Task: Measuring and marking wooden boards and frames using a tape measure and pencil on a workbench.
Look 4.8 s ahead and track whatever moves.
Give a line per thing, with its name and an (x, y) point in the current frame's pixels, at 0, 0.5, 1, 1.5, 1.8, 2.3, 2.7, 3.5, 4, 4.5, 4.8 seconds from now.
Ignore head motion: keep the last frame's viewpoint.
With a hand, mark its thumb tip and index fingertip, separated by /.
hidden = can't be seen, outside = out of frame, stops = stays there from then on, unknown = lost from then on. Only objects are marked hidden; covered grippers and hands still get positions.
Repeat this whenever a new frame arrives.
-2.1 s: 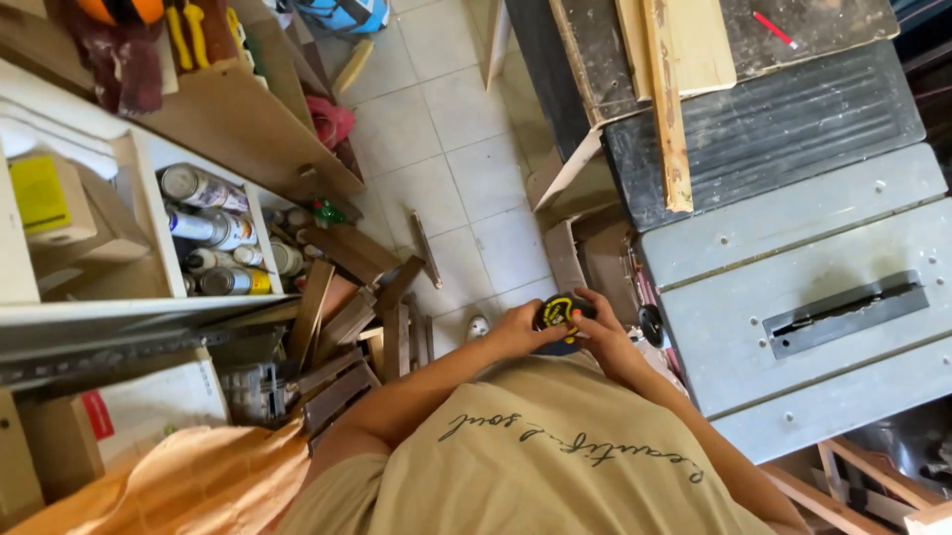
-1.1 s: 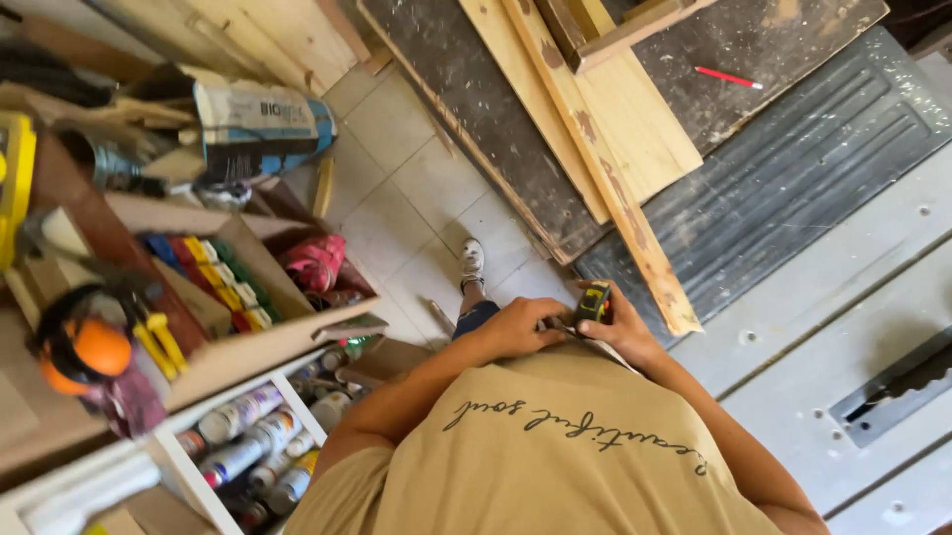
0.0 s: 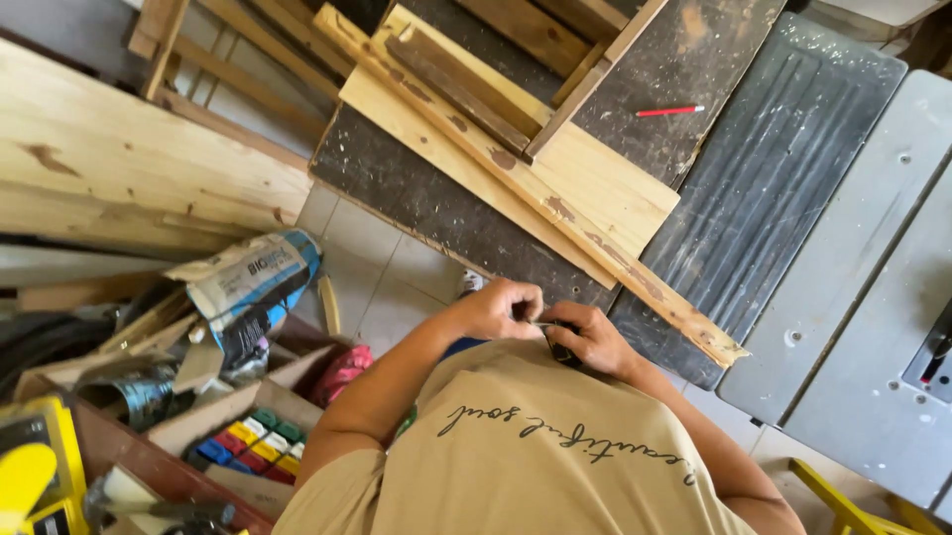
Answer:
black and yellow tape measure: (562, 342) (553, 285) (619, 333) (673, 339) (696, 284) (665, 282) (680, 294) (745, 344) (915, 428) (942, 418) (932, 410)
dark wooden slatted frame: (528, 59) (548, 34) (592, 29) (672, 177) (672, 175) (696, 158) (695, 157) (686, 176) (660, 170) (638, 164) (637, 156)
left hand: (542, 332)/(528, 316) (575, 146)/(561, 116) (551, 74)/(544, 58) (579, 106)/(580, 99) (606, 97)/(603, 91) (693, 224)/(695, 199) (571, 21)/(547, 24) (548, 48)/(541, 45) (545, 44)/(539, 32) (539, 41)/(532, 33) (538, 38)/(532, 32)
right hand: (543, 332)/(539, 323) (558, 265)/(543, 264) (639, 312)/(623, 302) (712, 325)/(686, 308) (726, 250)/(698, 248) (688, 231)/(683, 227) (686, 229)/(686, 239) (767, 272)/(765, 275) (930, 348)/(910, 351) (945, 339)/(914, 329) (939, 335)/(908, 328)

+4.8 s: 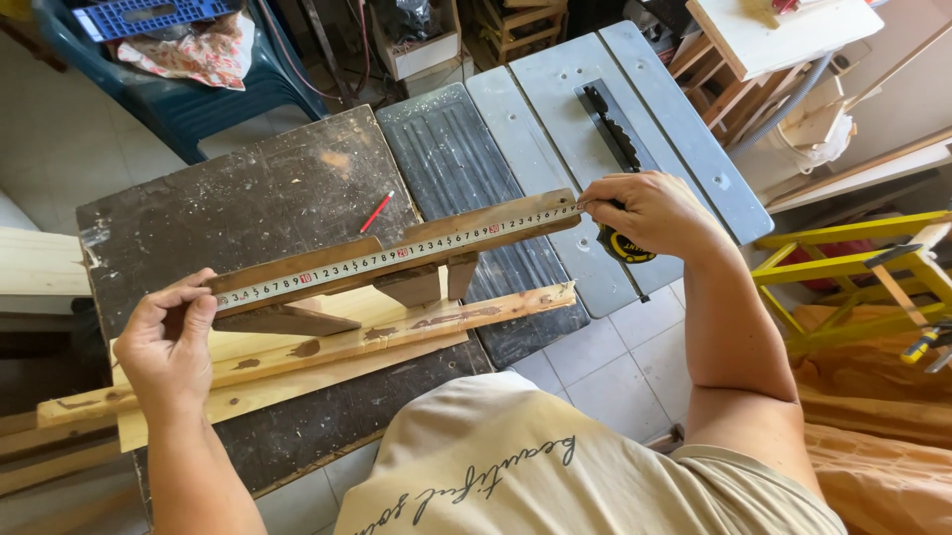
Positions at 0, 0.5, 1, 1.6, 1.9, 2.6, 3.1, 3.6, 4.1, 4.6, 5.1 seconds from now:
black and yellow tape measure: (626, 241) (613, 293) (458, 328) (423, 336) (397, 371) outside outside outside outside stops
dark wooden slatted frame: (390, 260) (398, 259) (388, 277) (364, 273) (367, 284) (375, 279) (372, 290) (376, 290) (376, 323) (366, 332) (366, 331)
left hand: (213, 293)/(205, 294) (214, 297)/(211, 295) (209, 317)/(187, 300) (424, 328)/(413, 284) (409, 339)/(416, 320) (341, 454)/(345, 473) (348, 467)/(360, 487) (351, 471)/(369, 488) (352, 494)/(369, 510) stops
right hand: (590, 203)/(583, 210) (569, 258)/(576, 255) (415, 292)/(429, 291) (400, 281)/(399, 292) (385, 309)/(386, 314) (385, 298)/(348, 258) (394, 306)/(351, 269) (396, 311)/(356, 273) (390, 348)/(358, 302) (385, 359)/(351, 310) (388, 356)/(353, 306)

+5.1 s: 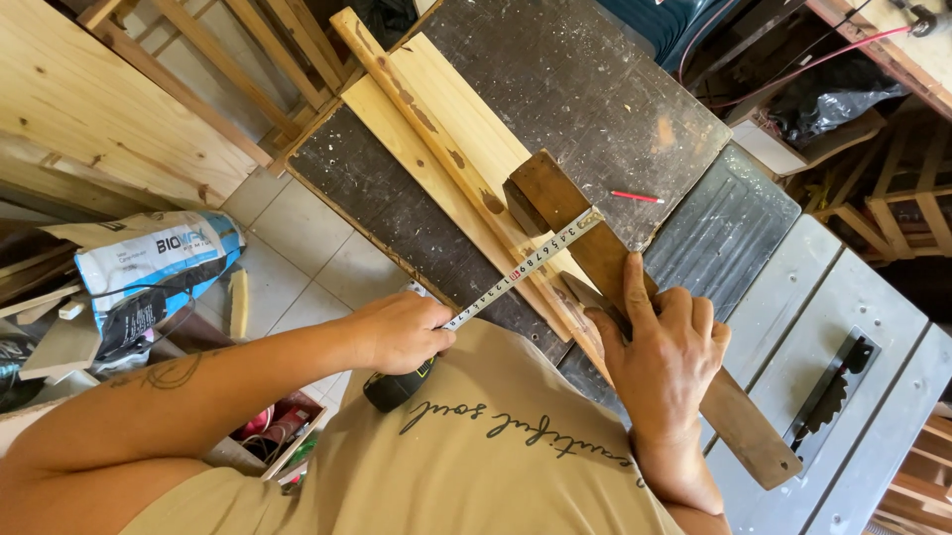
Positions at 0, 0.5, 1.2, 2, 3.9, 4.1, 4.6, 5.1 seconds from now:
black and yellow tape measure: (397, 383) (401, 383) (406, 384) (393, 261) (383, 201) (388, 208) (392, 205) (380, 210)
dark wooden slatted frame: (610, 279) (618, 281) (619, 285) (608, 246) hidden (597, 136) (560, 119) (569, 130)
left hand: (450, 335)/(434, 355) (453, 336)/(438, 356) (458, 332)/(444, 359) (402, 240)/(402, 254) (385, 227)/(386, 218) (386, 229)/(389, 212) (395, 227)/(398, 205) (476, 223)/(465, 221)
right hand: (589, 307)/(634, 259) (594, 310)/(639, 262) (595, 311)/(640, 264) (609, 291)/(658, 238) unknown

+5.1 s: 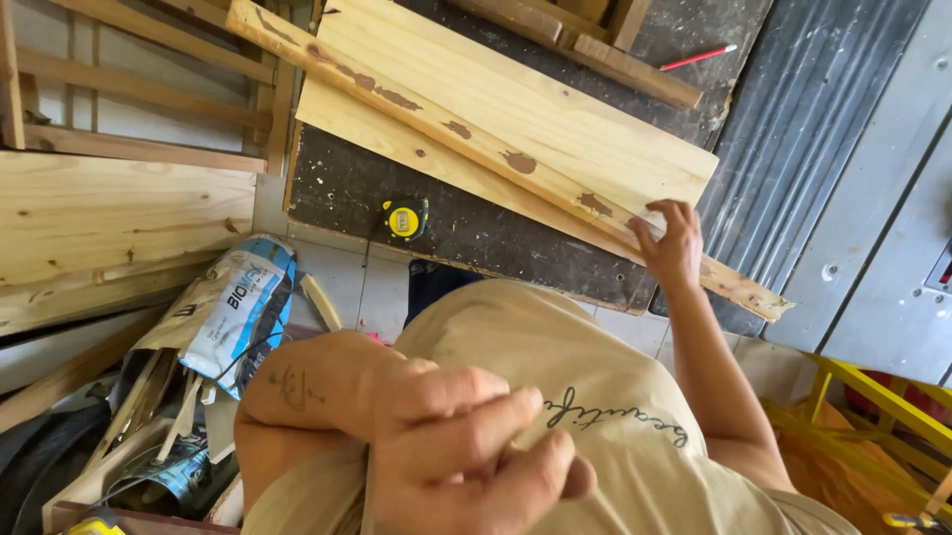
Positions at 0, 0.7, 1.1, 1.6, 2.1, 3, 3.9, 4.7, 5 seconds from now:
left hand: (585, 447)/(570, 449) (688, 392)/(680, 381) (510, 274)/(515, 244) (518, 267)/(513, 244) (517, 264)/(513, 245) (519, 264)/(515, 246) (520, 267)/(515, 245) (419, 234)/(405, 193) (419, 233)/(402, 191)
right hand: (633, 216)/(648, 204) (614, 243)/(637, 211) stops

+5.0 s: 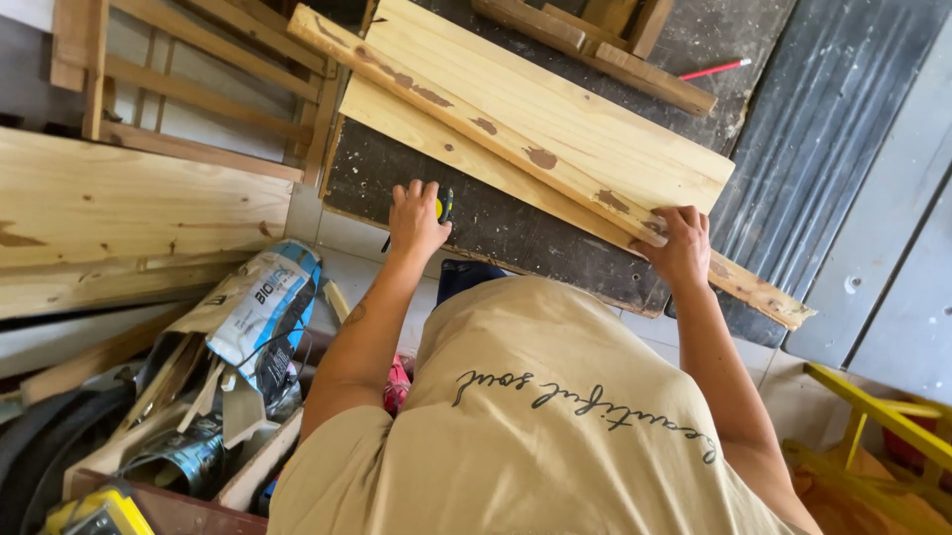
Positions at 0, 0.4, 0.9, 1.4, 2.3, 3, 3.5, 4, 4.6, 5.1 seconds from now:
black and yellow tape measure: (439, 207) (464, 223) (449, 242) (394, 231) (511, 210) (554, 272) (579, 298) (602, 312) stops
long narrow wood strip with brown patches: (544, 165) (528, 189) (658, 58) (695, 39) (851, 131) stops
left hand: (446, 227)/(434, 186) (467, 247)/(465, 207) (458, 267)/(454, 228) (415, 245)/(389, 215) (512, 226)/(496, 184) (577, 295)/(557, 268) (606, 275)/(598, 287) (623, 289)/(623, 300) stops
right hand: (636, 246)/(655, 213) (617, 266)/(634, 234) (678, 95)/(699, 63) (690, 59)/(709, 20) (597, 252)/(620, 229) (579, 284)/(603, 280) (730, 226)/(747, 216) (653, 280)/(670, 224) stops

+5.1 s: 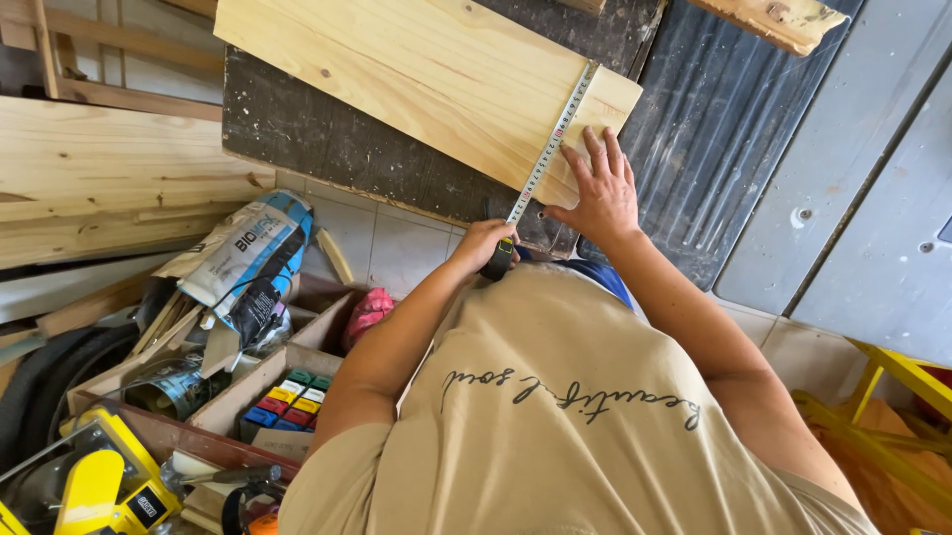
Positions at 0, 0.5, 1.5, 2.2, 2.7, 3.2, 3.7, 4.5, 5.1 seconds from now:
black and yellow tape measure: (498, 257) (490, 260) (470, 214) (531, 238) (583, 271) (597, 261) (533, 219) (578, 224) (584, 253)
wide pale pine board: (431, 74) (431, 74) (431, 74) (431, 74) (431, 74) (431, 74) (431, 74) (463, 62) (454, 108)
red pencil: outside outside outside outside outside (673, 28) (505, 183) outside (230, 94)
left hand: (517, 227)/(519, 238) (504, 227)/(510, 236) (473, 184)/(484, 188) (528, 94)/(527, 68) outside/(606, 1) (640, 39)/(638, 28) (492, 189)/(497, 192) (217, 9)/(230, 17) (219, 100)/(236, 108)
right hand: (546, 216)/(563, 148) (545, 216)/(563, 148) (451, 206)/(458, 158) (525, 219)/(520, 221) (582, 256)/(572, 255) (597, 247)/(589, 250) (528, 218)/(531, 216) (579, 191)/(574, 193) (576, 223)/(575, 225)

